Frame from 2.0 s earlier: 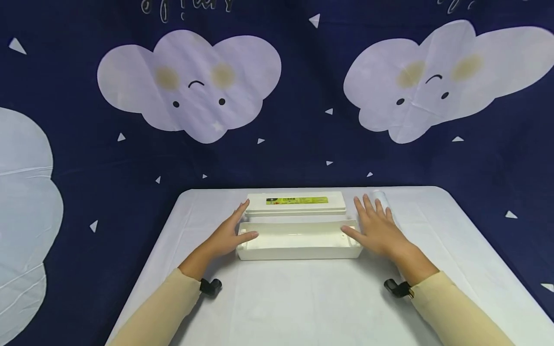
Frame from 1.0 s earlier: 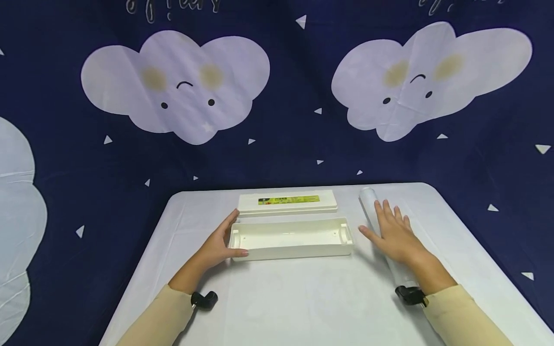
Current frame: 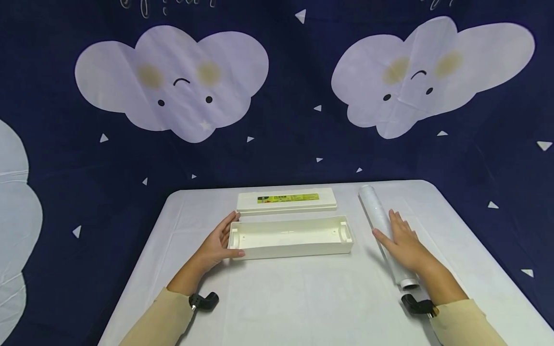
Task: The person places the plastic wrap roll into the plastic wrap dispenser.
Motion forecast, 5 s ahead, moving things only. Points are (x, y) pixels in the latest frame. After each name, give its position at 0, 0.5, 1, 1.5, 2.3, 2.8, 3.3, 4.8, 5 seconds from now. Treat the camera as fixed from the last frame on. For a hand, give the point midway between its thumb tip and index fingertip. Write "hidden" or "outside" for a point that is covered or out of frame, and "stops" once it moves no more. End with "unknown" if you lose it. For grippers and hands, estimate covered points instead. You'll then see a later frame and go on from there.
right hand: (385, 220) (384, 227) stops

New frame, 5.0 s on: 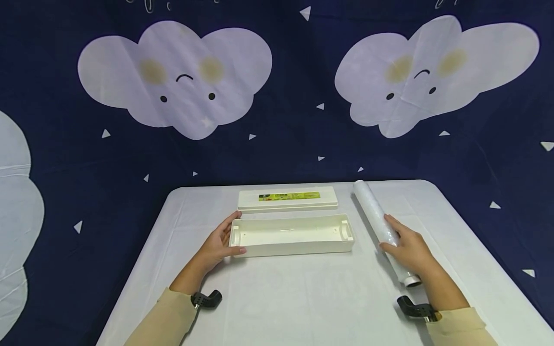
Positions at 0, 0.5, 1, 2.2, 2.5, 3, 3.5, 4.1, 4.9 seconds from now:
plastic wrap roll: (383, 231) (381, 227) (371, 221) (351, 221) (344, 222) (336, 224) (328, 226) (318, 229) (306, 233)
right hand: (385, 230) (383, 225) (374, 220) (352, 222) (346, 223) (339, 224) (332, 227) (324, 230) (314, 235)

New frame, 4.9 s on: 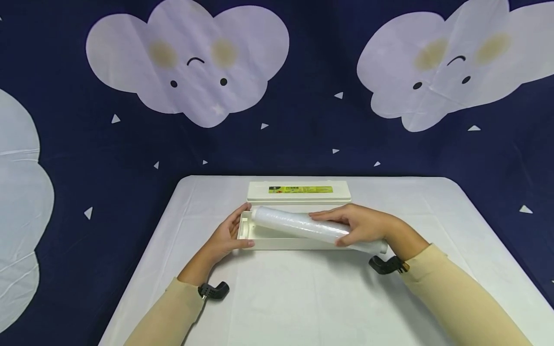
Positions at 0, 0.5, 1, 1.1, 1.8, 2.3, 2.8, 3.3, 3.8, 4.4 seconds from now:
plastic wrap roll: (318, 230) (312, 232) (306, 230) stops
right hand: (326, 232) (320, 233) (313, 231) stops

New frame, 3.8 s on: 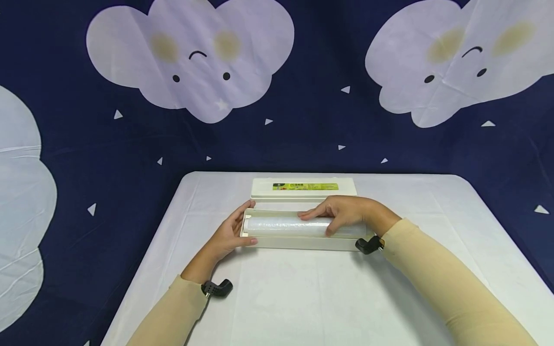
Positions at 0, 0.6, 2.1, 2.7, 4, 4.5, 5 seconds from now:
right hand: (315, 229) (315, 229) (315, 226) (330, 213) (365, 222) (363, 224) unknown

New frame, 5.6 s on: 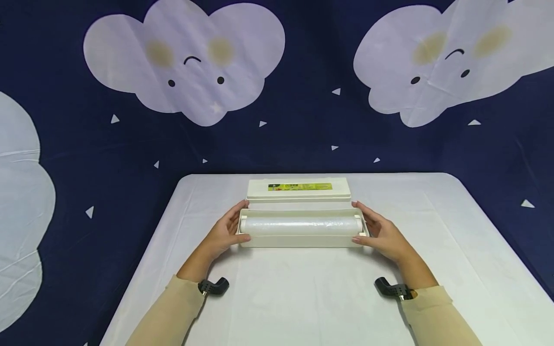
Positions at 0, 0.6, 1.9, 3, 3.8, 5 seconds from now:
left hand: (248, 218) (233, 187) (256, 189) stops

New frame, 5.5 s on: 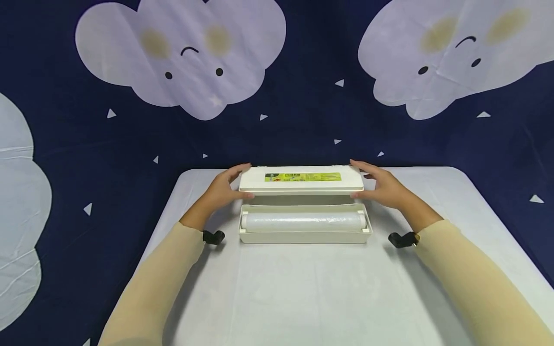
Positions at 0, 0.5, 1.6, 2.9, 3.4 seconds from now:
white dispenser lid with yellow-green label: (301, 179) (304, 198) (305, 219) stops
left hand: (253, 180) (249, 200) (250, 222) (251, 218) (253, 216)
right hand: (352, 179) (361, 199) (362, 220) stops

